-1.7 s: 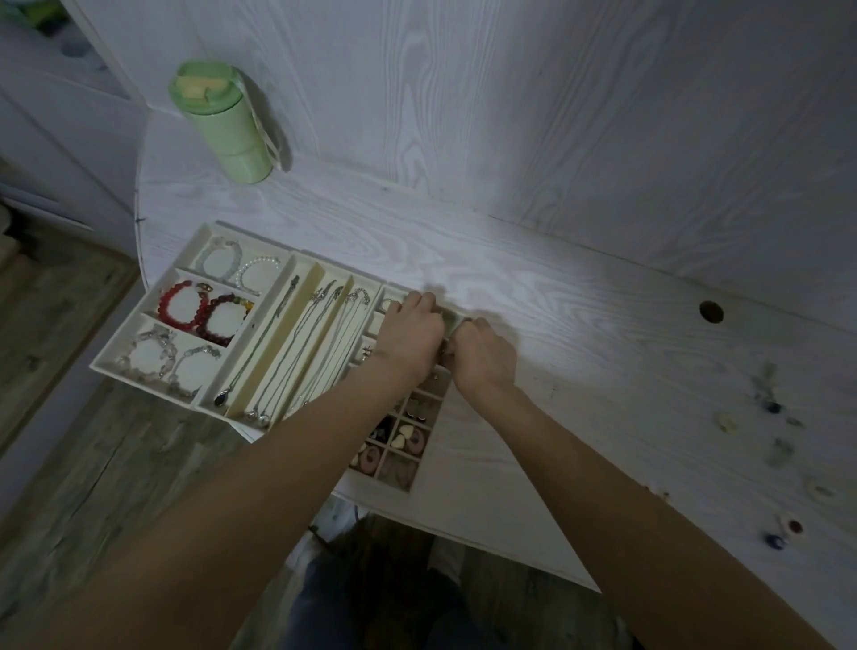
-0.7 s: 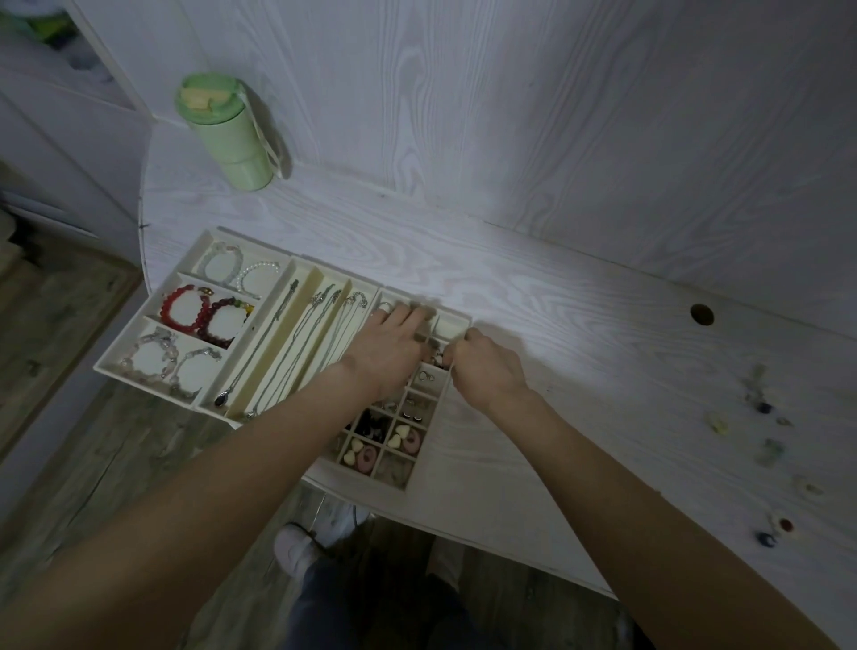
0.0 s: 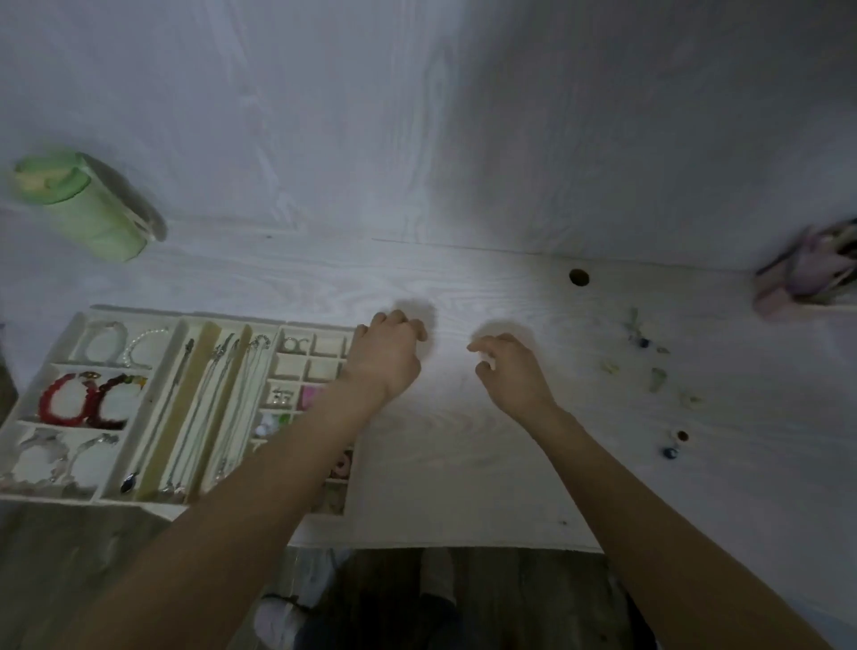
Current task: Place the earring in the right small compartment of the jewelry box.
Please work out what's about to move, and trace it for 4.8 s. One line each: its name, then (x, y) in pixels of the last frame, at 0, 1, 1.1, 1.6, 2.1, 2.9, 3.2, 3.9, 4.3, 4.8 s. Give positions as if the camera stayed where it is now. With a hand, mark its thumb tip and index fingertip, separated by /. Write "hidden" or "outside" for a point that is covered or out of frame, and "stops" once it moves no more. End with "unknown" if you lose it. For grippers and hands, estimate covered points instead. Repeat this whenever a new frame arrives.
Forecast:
yellow bead flower earring: (609, 367) hidden hidden hidden (602, 340) (272, 362) (287, 361) stops
yellow bead flower earring: (691, 398) (691, 398) (692, 399) (700, 406) (635, 358) (358, 346) (350, 353) (368, 366) (341, 364) (311, 353)
left hand: (399, 347)/(422, 325) (620, 405)/(645, 366) (620, 403)/(645, 367) (622, 400)/(638, 391) (591, 331)/(603, 337) (277, 353)/(265, 360) (303, 356)/(293, 360) (287, 352)/(284, 341) (290, 356)/(296, 344) (284, 356)/(289, 341)
right hand: (482, 360)/(469, 343) (695, 434)/(711, 400) (695, 432)/(720, 399) (715, 411)/(710, 408) (639, 361)/(635, 354) (346, 363)/(341, 353) (350, 350)/(340, 348) (370, 362)/(362, 358) (343, 360)/(338, 355) (314, 357)/(304, 348)

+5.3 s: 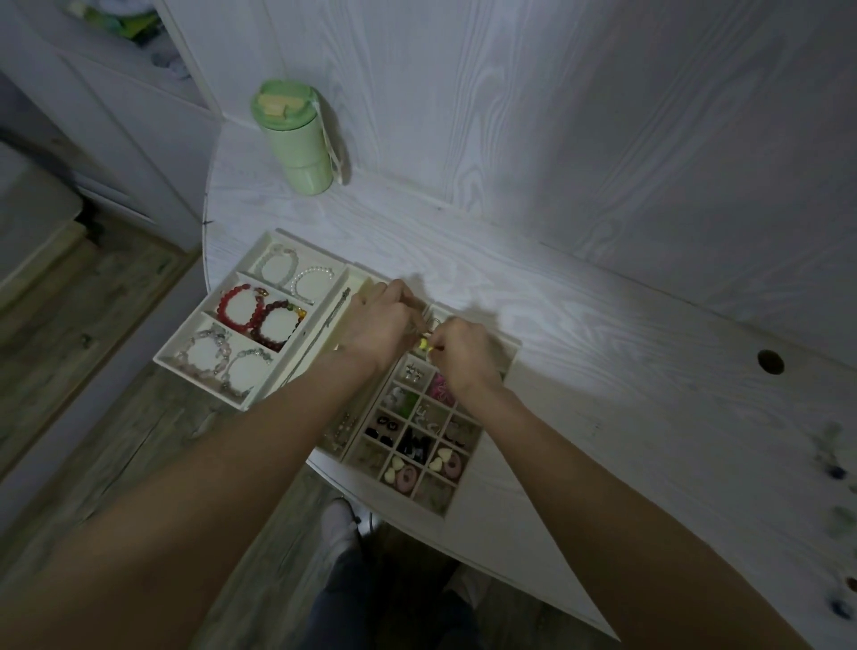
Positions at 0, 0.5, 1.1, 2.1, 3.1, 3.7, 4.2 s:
white flower earring with blue bead: (832, 465) (832, 465) (832, 465) (832, 465) hidden (806, 474) (785, 423)
white flower earring with blue bead: (848, 595) (848, 595) (848, 595) (848, 595) (850, 599) outside outside
left hand: (423, 332)/(431, 323) (423, 330)/(427, 329) (403, 347)/(413, 330) (627, 358)/(636, 353) (815, 488)/(849, 483) (840, 479)/(844, 479) (817, 428)/(830, 434)
right hand: (444, 349)/(428, 353) (440, 341)/(430, 330) (445, 346)/(438, 334) (677, 396)/(680, 381) outside outside outside

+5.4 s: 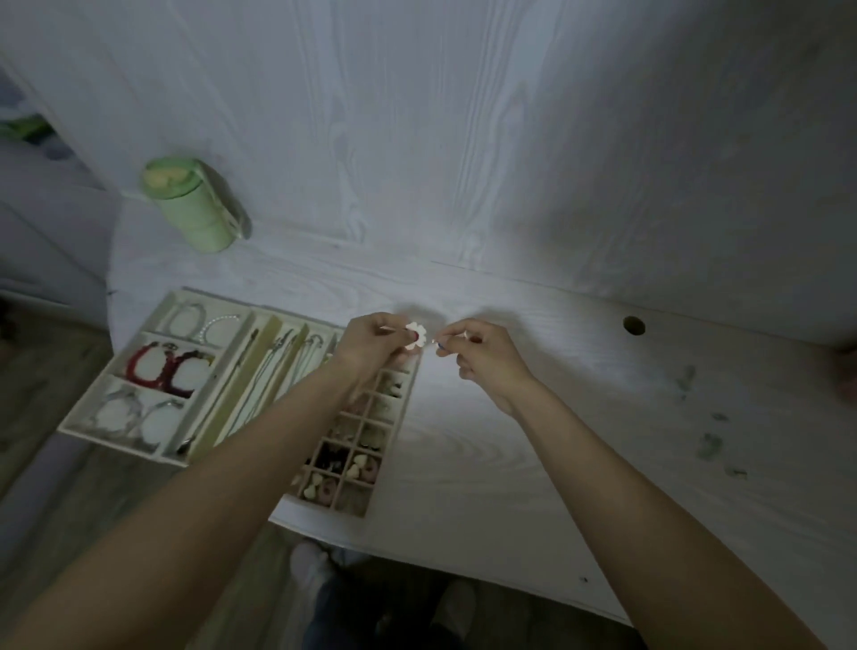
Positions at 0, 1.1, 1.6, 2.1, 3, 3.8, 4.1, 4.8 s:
white flower earring with blue bead: (415, 336) (351, 369) (348, 376) hidden hidden hidden (348, 380) hidden
white flower earring with blue bead: (442, 343) (364, 365) (364, 366) (358, 373) (349, 371) (336, 358) (337, 354) (339, 364)
left hand: (413, 337)/(411, 330) (343, 360)/(351, 358) (337, 389)/(344, 373) (335, 383)/(342, 366) (340, 389)/(343, 374) (354, 363)/(348, 351) (351, 358)/(348, 346) (339, 367)/(346, 354)
right hand: (444, 343)/(438, 342) (371, 376)/(368, 372) (372, 378)/(363, 376) (376, 381)/(368, 381) (368, 380)/(371, 381) (351, 385)/(344, 354) (368, 356)/(365, 353) (375, 364)/(368, 358)

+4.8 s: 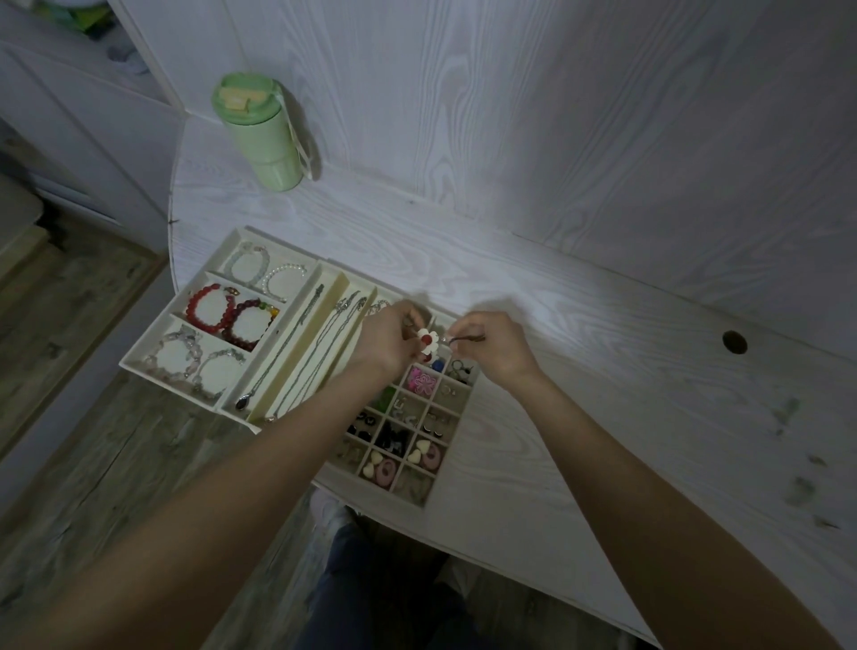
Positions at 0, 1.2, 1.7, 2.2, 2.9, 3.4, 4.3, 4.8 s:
left hand: (417, 343)/(427, 330) (411, 336)/(418, 327) (418, 362)/(423, 347) (414, 354)/(418, 342) (408, 361)/(409, 359) (414, 366)/(430, 347) (542, 355)/(543, 348) (766, 441)/(814, 412)
right hand: (455, 345)/(448, 337) (447, 350)/(440, 350) (449, 349)/(443, 348) (455, 351)/(445, 352) (455, 351)/(444, 356) (452, 345)/(451, 351) (634, 394)/(623, 390) (815, 495)/(840, 479)

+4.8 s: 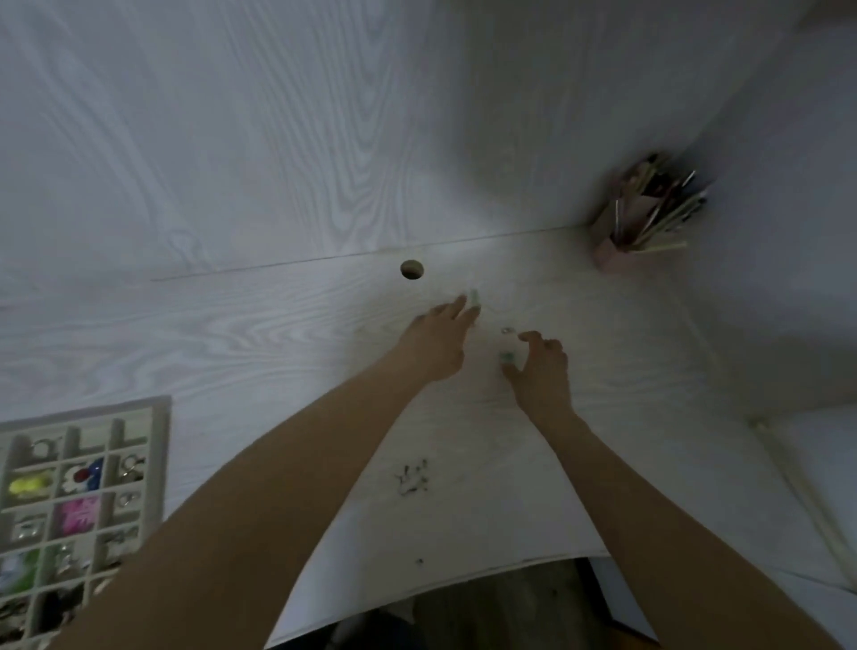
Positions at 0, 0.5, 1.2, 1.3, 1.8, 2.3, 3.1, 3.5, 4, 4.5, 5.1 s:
pale green dangling earring: (473, 298) (438, 314) (372, 346) (347, 344) (124, 408) (28, 430) (60, 439) (63, 439) (56, 447) stops
pale green dangling earring: (508, 359) (500, 351) (398, 342) (371, 349) (158, 407) (102, 431) hidden hidden hidden hidden hidden
left hand: (454, 344)/(474, 298) (449, 331)/(458, 317) (378, 335)/(381, 336) (345, 336)/(349, 336) (125, 419)/(128, 405) (30, 437)/(22, 427) (60, 443)/(64, 430) (46, 438)/(63, 429) outside/(32, 428) outside/(35, 428) (7, 485)/(50, 438)
right hand: (508, 362)/(521, 338) (509, 345)/(512, 331) (410, 329)/(404, 319) (376, 336)/(366, 323) (125, 389)/(119, 399) (58, 422)/(53, 418) (109, 428)/(100, 428) (102, 441)/(107, 444) (104, 440)/(96, 443) (104, 423)/(99, 440) (100, 418)/(89, 417)

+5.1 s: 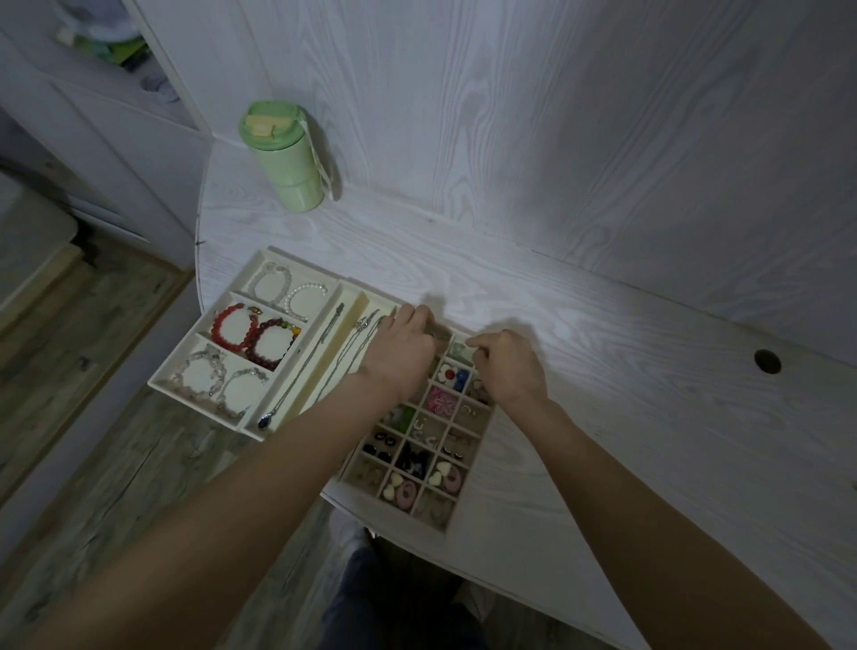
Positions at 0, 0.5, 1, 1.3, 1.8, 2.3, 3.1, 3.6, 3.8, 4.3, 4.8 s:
pale green dangling earring: hidden hidden hidden (518, 362) (490, 348) (474, 335) (470, 342) (468, 348) stops
left hand: (418, 356)/(445, 337) (434, 346)/(445, 333) (437, 351)/(466, 340) (433, 348)/(466, 329) (470, 326)/(475, 321) (460, 327)/(463, 318) (440, 328)/(441, 326) (455, 330)/(456, 331) (456, 328)/(454, 329) (451, 335)/(451, 338) (451, 335)/(452, 333)
right hand: (484, 344)/(467, 336) (464, 344)/(458, 335) (502, 331)/(481, 328) (501, 333)/(500, 327) (469, 328)/(482, 324) (481, 340)/(480, 338) (490, 347)/(474, 332) (476, 347)/(483, 349) (478, 353)/(473, 359) (483, 348)/(480, 351) (488, 351)/(481, 350)

